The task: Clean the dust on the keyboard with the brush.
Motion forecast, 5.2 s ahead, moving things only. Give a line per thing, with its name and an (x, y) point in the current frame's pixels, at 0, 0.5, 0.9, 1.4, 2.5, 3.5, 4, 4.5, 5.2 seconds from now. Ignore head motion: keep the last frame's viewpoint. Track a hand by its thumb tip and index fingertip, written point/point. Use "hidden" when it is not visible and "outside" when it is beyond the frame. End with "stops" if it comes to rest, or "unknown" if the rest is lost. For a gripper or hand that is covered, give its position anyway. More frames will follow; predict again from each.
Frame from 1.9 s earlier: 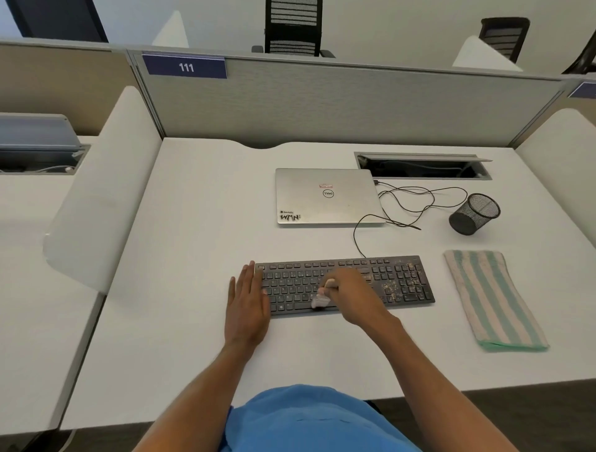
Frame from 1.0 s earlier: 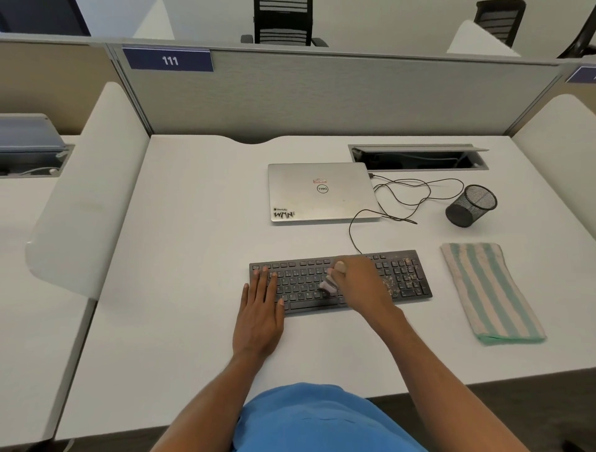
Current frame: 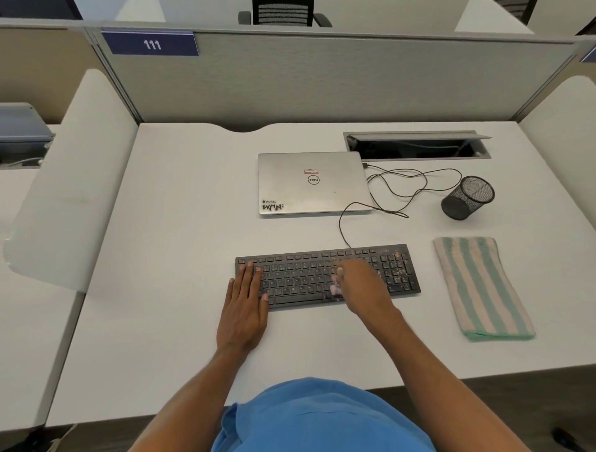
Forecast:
small cleaning brush: (337, 283) (326, 295) (329, 274) (332, 286) (344, 297) (323, 249) (340, 245) (349, 246) (350, 241)
right hand: (340, 274)/(336, 281) (327, 289)/(327, 300) (337, 263)/(342, 287) (336, 269)/(343, 291) (347, 283)/(354, 300) (327, 239)/(324, 243) (340, 232)/(339, 235) (351, 235)/(349, 239) (351, 227)/(353, 232)

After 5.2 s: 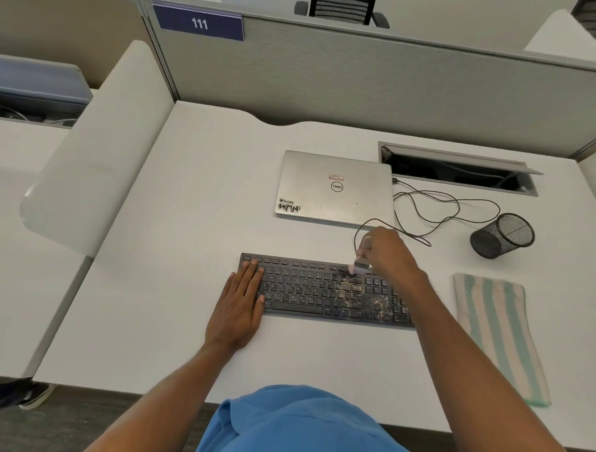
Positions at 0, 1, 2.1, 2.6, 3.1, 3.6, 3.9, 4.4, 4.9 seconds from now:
small cleaning brush: (361, 261) (357, 266) (362, 258) (329, 265) (366, 268) (351, 270) (346, 265) (358, 269) (334, 278)
right hand: (365, 246)/(367, 252) (365, 246)/(366, 258) (372, 246)/(374, 264) (336, 259)/(332, 264) (366, 256)/(367, 262) (359, 265)/(354, 270) (351, 253)/(347, 255) (367, 259)/(362, 262) (344, 269)/(339, 272)

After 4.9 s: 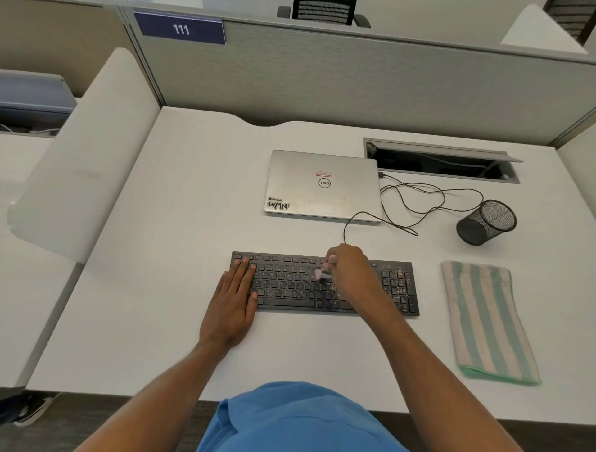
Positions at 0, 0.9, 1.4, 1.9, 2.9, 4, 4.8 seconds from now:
small cleaning brush: (324, 270) (327, 258) (324, 256) (324, 262) (329, 260) (335, 266) (343, 272)
right hand: (333, 261)/(328, 264) (335, 249)/(334, 267) (331, 245)/(327, 260) (334, 254)/(336, 270) (337, 249)/(338, 262) (343, 253)/(342, 268) (353, 259)/(354, 273)

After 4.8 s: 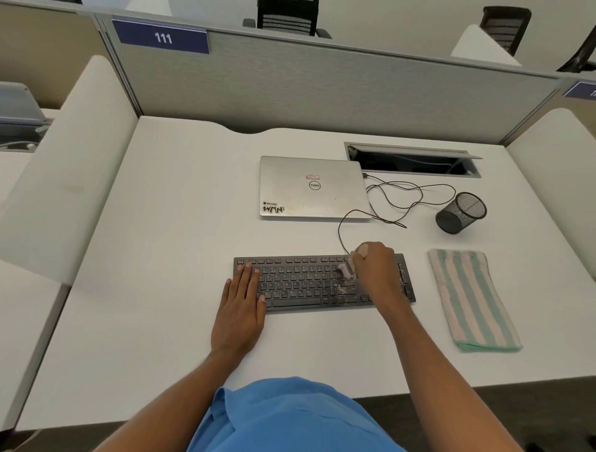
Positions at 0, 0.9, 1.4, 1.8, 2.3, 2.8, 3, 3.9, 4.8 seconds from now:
small cleaning brush: (349, 266) (333, 267) (348, 265) (347, 264) (319, 273) (345, 271) (328, 273) (354, 275) (353, 275)
right hand: (358, 252)/(359, 265) (342, 261)/(340, 267) (356, 255)/(356, 268) (357, 254)/(358, 268) (325, 267)/(323, 271) (353, 264)/(352, 270) (332, 267)/(333, 273) (363, 265)/(360, 268) (362, 267)/(355, 272)

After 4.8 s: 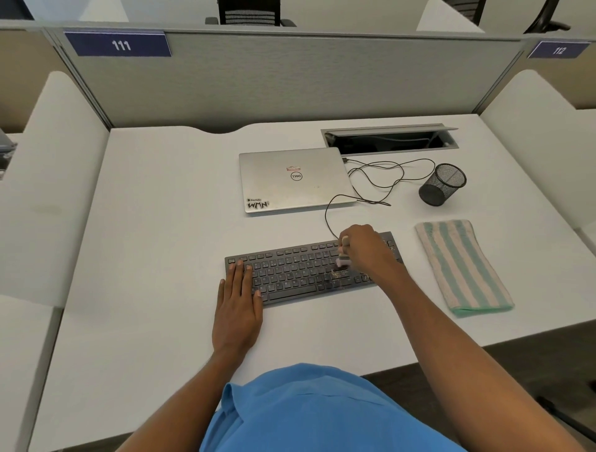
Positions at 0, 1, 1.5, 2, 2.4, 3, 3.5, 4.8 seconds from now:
small cleaning brush: (343, 257) (334, 256) (334, 258) (326, 261) (326, 261) (322, 266) (325, 269) (320, 260)
right hand: (350, 248)/(344, 255) (341, 245)/(341, 258) (343, 247)/(343, 260) (334, 250)/(334, 263) (331, 248)/(335, 262) (328, 255)/(328, 266) (337, 260)/(332, 266) (326, 252)/(325, 258)

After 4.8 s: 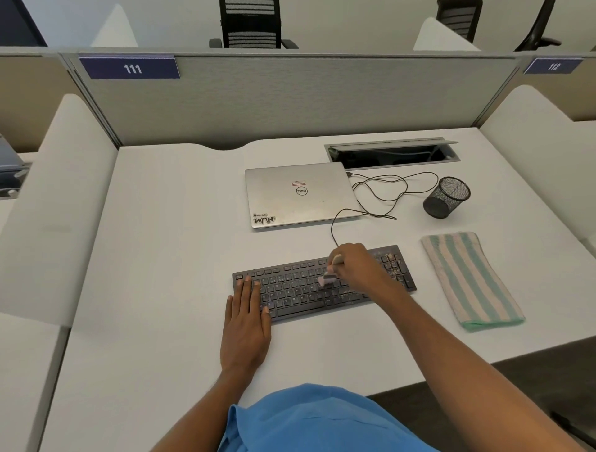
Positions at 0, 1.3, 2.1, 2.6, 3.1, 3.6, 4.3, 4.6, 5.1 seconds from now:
small cleaning brush: (329, 275) (321, 287) (359, 279) (351, 289) (339, 288) (343, 285) (349, 292) (347, 295) (352, 290)
right hand: (334, 267)/(334, 273) (332, 278)/(327, 283) (361, 268)/(358, 272) (362, 284)/(359, 290) (350, 280)/(347, 288) (347, 274)/(350, 287) (353, 274)/(358, 291) (352, 283)/(354, 300) (357, 280)/(360, 295)

